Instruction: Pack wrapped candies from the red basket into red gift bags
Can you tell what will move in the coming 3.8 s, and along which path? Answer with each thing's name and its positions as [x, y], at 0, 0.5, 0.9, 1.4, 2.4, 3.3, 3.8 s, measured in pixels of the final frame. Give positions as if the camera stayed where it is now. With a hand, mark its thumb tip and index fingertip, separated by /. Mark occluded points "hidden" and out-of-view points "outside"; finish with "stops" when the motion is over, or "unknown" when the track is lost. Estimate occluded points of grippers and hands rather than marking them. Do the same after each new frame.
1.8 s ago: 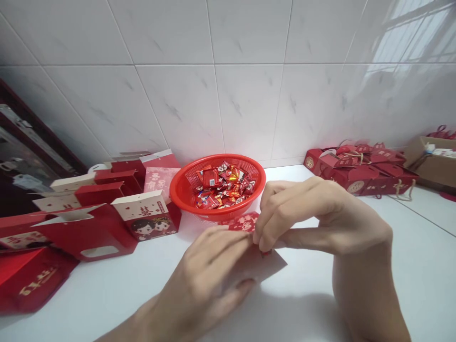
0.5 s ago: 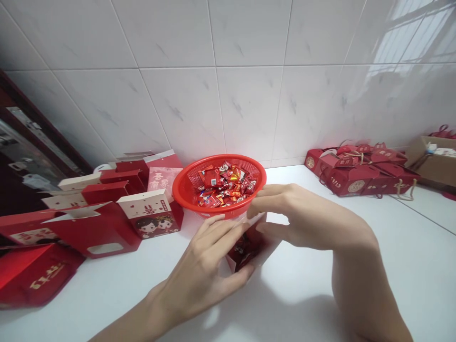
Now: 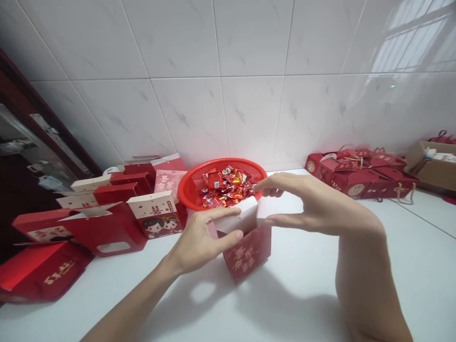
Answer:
dark red floral gift bag: [246, 243] [249, 245] [249, 246] [249, 248] [394, 206] [396, 209] [396, 209]
left hand: [242, 234]/[243, 211] [237, 232]/[248, 200] [237, 228]/[247, 218] [238, 233]/[236, 211] [188, 219]/[186, 213] [142, 208]/[146, 200] [151, 201]/[156, 201]
right hand: [264, 222]/[256, 199] [263, 234]/[253, 209] [266, 233]/[254, 219] [267, 233]/[256, 221] [423, 204]/[422, 199] [316, 197]/[317, 186] [247, 267]/[232, 268]

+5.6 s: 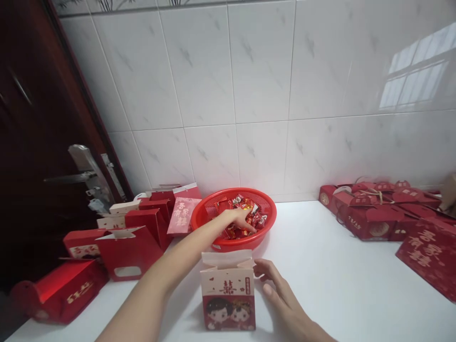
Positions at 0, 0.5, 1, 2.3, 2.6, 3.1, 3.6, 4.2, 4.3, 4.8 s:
cartoon couple gift bag: [228, 294] [231, 295] [230, 294] [228, 285] stops
handful of wrapped candies: hidden hidden hidden [237, 206] [239, 205] [244, 202] [244, 203] [247, 203] [250, 202] [251, 199]
left hand: [253, 236]/[252, 213] [251, 224]/[249, 212] unknown
right hand: [267, 288]/[252, 266] [263, 285]/[250, 270] [260, 287]/[249, 271] [231, 208]/[235, 205] [234, 208]/[236, 205] [242, 206]/[243, 205] [243, 206]/[245, 207] [246, 204]/[247, 205] [248, 202]/[250, 202] [249, 200]/[251, 199]

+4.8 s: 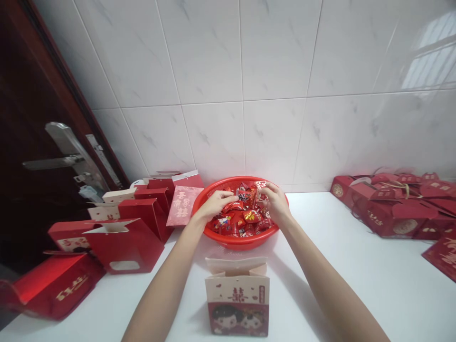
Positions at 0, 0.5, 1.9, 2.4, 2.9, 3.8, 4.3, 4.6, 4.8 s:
handful of wrapped candies: [261, 190] [253, 199] [264, 193] [271, 190] [273, 188] stops
left hand: [243, 199]/[234, 206] [242, 196]/[241, 198] [237, 194]/[236, 201] [239, 212]/[241, 209] [240, 218]/[244, 212] [227, 210]/[226, 207] [228, 207]/[232, 203] unknown
right hand: [258, 190]/[260, 190] [245, 204]/[244, 200] [251, 191]/[255, 189] [261, 186]/[267, 184] [264, 185]/[269, 184] stops

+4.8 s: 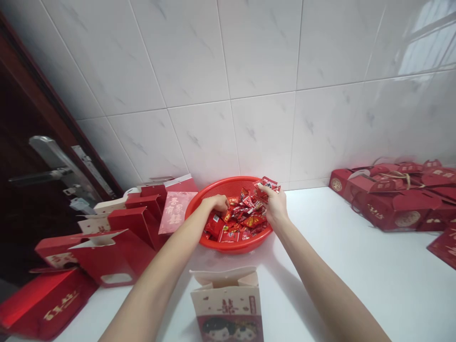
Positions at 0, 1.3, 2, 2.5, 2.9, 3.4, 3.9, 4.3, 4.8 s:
handful of wrapped candies: [267, 186] [266, 187] [266, 187] [262, 188] [263, 189] [255, 193] stops
left hand: [223, 215]/[227, 212] [234, 198]/[233, 194] [244, 191]/[244, 189] [252, 193]/[247, 194] [248, 188]/[241, 190] [244, 195]/[244, 191] [236, 203]/[238, 207] [235, 227]/[237, 222] [245, 191]/[243, 184]
right hand: [259, 185]/[264, 183] [257, 185]/[262, 183] [252, 187]/[259, 185] [251, 190]/[258, 185] [256, 189]/[258, 186] [241, 197]/[247, 189] [247, 195]/[253, 189] [248, 198]/[252, 191] [248, 199]/[252, 186]

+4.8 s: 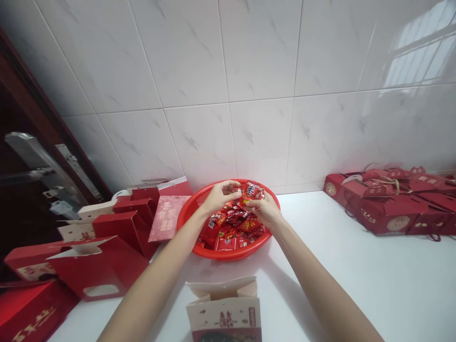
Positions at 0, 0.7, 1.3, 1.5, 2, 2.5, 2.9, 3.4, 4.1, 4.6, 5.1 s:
handful of wrapped candies: [252, 194] [254, 194] [256, 197] [259, 196] [263, 193] stops
left hand: [243, 195]/[240, 187] [237, 194]/[241, 193] [230, 204]/[233, 209] [233, 207]/[239, 208] [239, 213]/[242, 212] unknown
right hand: [246, 203]/[250, 190] [246, 195]/[250, 191] [252, 187]/[254, 189] [260, 185]/[259, 186] [264, 185]/[265, 188] [264, 186]/[267, 188] [266, 187]/[269, 188] [266, 186]/[269, 189] [265, 185]/[268, 188] [265, 186]/[268, 189] [263, 187]/[265, 186]

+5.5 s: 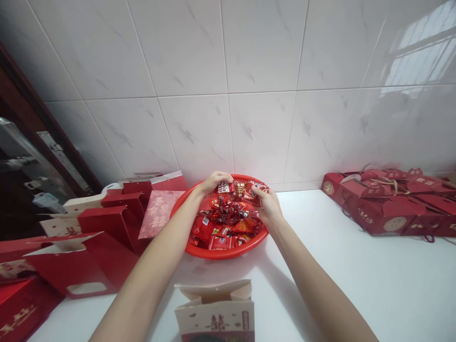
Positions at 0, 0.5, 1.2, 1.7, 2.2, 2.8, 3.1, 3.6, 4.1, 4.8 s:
handful of wrapped candies: [258, 191] [256, 189] [254, 189] [252, 189] [259, 196] [251, 190] [247, 191] [247, 192] [248, 189] [250, 187]
left hand: [233, 182]/[231, 185] [245, 191]/[242, 193] [247, 193]/[246, 191] [251, 185]/[249, 187] [242, 176]/[240, 178] [250, 181]/[245, 184] [252, 181]/[245, 185] [254, 181]/[247, 187] [255, 189]/[254, 184] [245, 177]/[244, 183]
right hand: [250, 187]/[254, 187] [253, 185]/[256, 184] [253, 185]/[256, 183] [249, 183]/[249, 183] [264, 187]/[263, 189] [256, 178]/[253, 185] [250, 177]/[246, 185] [251, 178]/[247, 185] [252, 177]/[248, 185] [249, 182]/[248, 182]

